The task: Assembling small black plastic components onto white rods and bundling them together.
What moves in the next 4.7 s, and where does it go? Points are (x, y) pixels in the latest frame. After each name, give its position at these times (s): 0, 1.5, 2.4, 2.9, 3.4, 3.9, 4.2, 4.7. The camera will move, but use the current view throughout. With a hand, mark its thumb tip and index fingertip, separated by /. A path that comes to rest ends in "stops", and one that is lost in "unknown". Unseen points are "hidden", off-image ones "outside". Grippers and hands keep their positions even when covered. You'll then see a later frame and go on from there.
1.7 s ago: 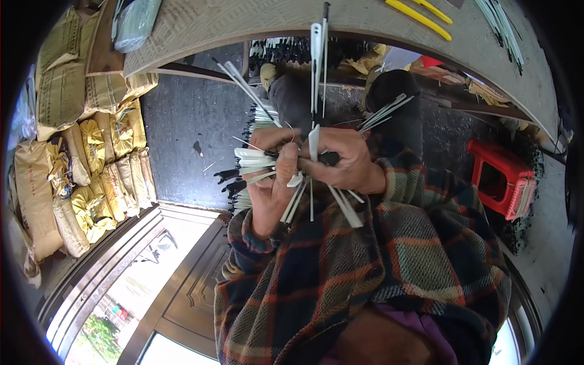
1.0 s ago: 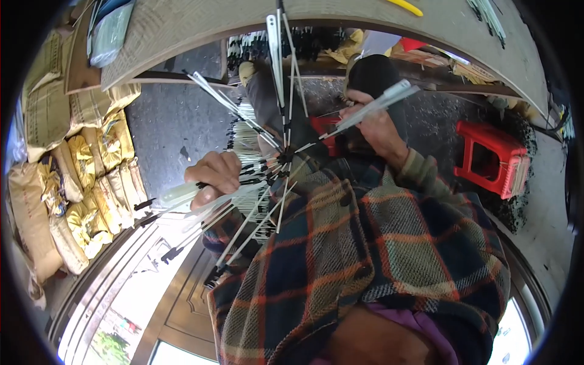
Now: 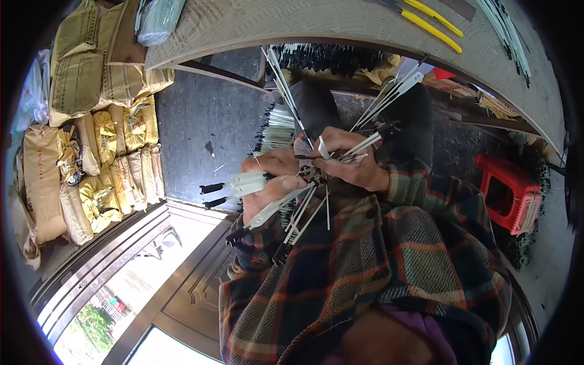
bundle of white umbrella ribs with black fittings: (305, 172) (304, 175) (304, 189) (292, 193) (293, 192) (295, 183) (295, 179) (276, 204)
left hand: (293, 185)/(293, 183) (290, 172)/(290, 174) (261, 209)/(262, 206) (285, 203)/(290, 199) (291, 198)/(288, 190) (288, 179)/(290, 180) (287, 163)/(282, 163) (250, 204)/(256, 192)
right hand: (317, 164)/(314, 156) (317, 167)/(315, 162) (330, 154)/(323, 132) (306, 177)/(302, 170) (309, 170)/(306, 163) (310, 170)/(309, 164) (319, 173)/(309, 161) (375, 112)/(368, 107)

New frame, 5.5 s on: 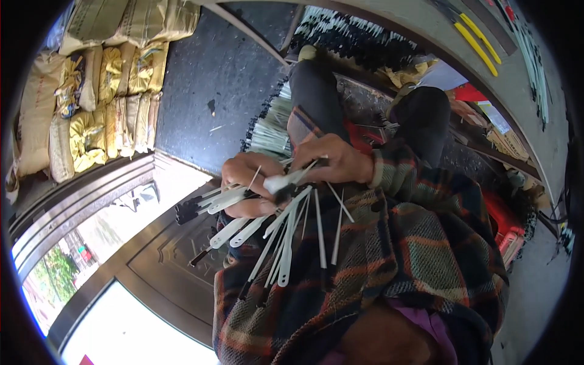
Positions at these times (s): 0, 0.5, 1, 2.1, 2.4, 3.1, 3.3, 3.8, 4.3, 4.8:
bundle of white umbrella ribs with black fittings: (281, 201) (310, 179) (310, 175) (377, 160) (372, 165) (373, 158) (374, 160) (383, 165) (369, 155) (335, 148)
left hand: (269, 205)/(277, 200) (312, 179)/(312, 171) (301, 169)/(295, 168) (377, 158)/(375, 155) (368, 163)/(363, 161) (363, 167)/(359, 152) (370, 158)/(362, 151) (386, 170)/(380, 151) (365, 159)/(368, 140) (326, 155)/(336, 140)
right hand: (307, 176)/(296, 164) (334, 166)/(335, 155) (332, 163)/(330, 153) (378, 170)/(386, 147) (384, 173)/(391, 150) (381, 165)/(390, 145) (382, 162)/(392, 149) (386, 151)/(397, 148) (385, 134)/(397, 135) (480, 0)/outside

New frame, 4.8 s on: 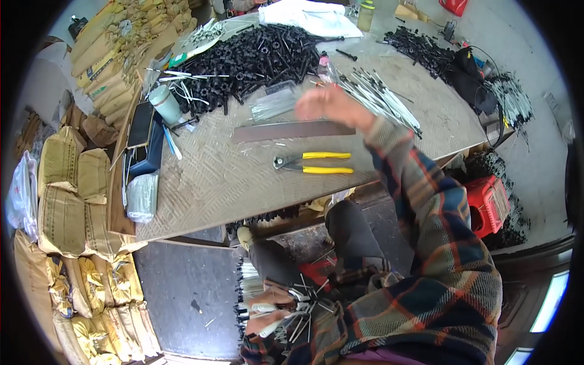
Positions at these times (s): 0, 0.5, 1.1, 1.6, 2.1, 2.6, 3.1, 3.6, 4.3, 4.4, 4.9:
bundle of white umbrella ribs with black fittings: (290, 308) (284, 307) (300, 307) (308, 311) (310, 304) (313, 305) (324, 306) (325, 304) (321, 306) stops
black plastic tubular hub: hidden hidden hidden hidden hidden (307, 297) (320, 299) (321, 299) (318, 300) stops
left hand: (288, 316)/(288, 304) (286, 312)/(286, 298) (296, 313)/(295, 300) (307, 318)/(316, 299) (308, 314)/(315, 299) (311, 306)/(303, 290) (323, 308)/(319, 292) (324, 308)/(311, 297) (325, 312)/(310, 301) (324, 311)/(310, 301) (318, 311)/(308, 296)
right hand: (304, 124)/(297, 123) (326, 92)/(328, 91) (325, 96)/(330, 92) (320, 84)/(310, 67) (285, 54)/(291, 41) (318, 293)/(305, 287) (329, 303)/(319, 276) (328, 297)/(323, 293) (323, 296)/(314, 293) (322, 297)/(314, 292) (324, 307)/(316, 288)

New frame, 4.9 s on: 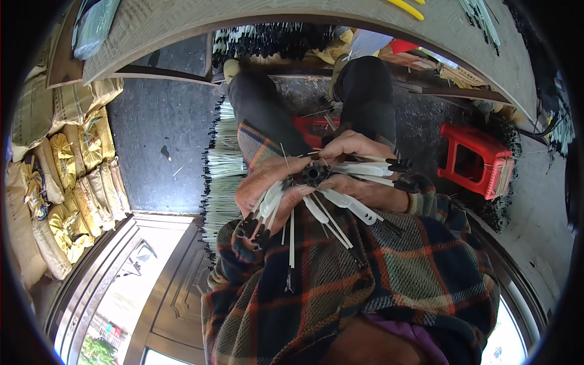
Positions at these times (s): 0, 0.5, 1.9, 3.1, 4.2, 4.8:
bundle of white umbrella ribs with black fittings: (316, 187) (324, 186) (323, 201) (314, 178) (283, 162) (285, 163)
black plastic tubular hub: (315, 172) (325, 174) (324, 192) (314, 171) (281, 157) (286, 162)
left hand: (311, 189)/(304, 160) (298, 199)/(293, 137) (306, 204)/(297, 183) (274, 111)/(281, 109) (276, 171)/(265, 141) (295, 174)/(274, 141)
right hand: (325, 187)/(322, 152) (329, 190)/(323, 161) (330, 207)/(323, 177) (327, 183)/(326, 154) (284, 180)/(295, 146) (293, 189)/(291, 145)

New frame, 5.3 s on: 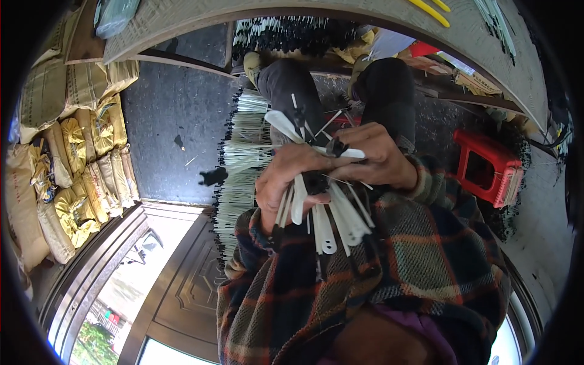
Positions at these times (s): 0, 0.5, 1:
bundle of white umbrella ribs with black fittings: (318, 182) (317, 179) (307, 155)
black plastic tubular hub: (315, 182) (312, 183) (301, 160)
left hand: (336, 208)/(325, 164) (343, 193)/(323, 161) (325, 155)/(309, 140)
right hand: (332, 182)/(335, 167) (328, 188)/(326, 159) (355, 118)/(355, 115)

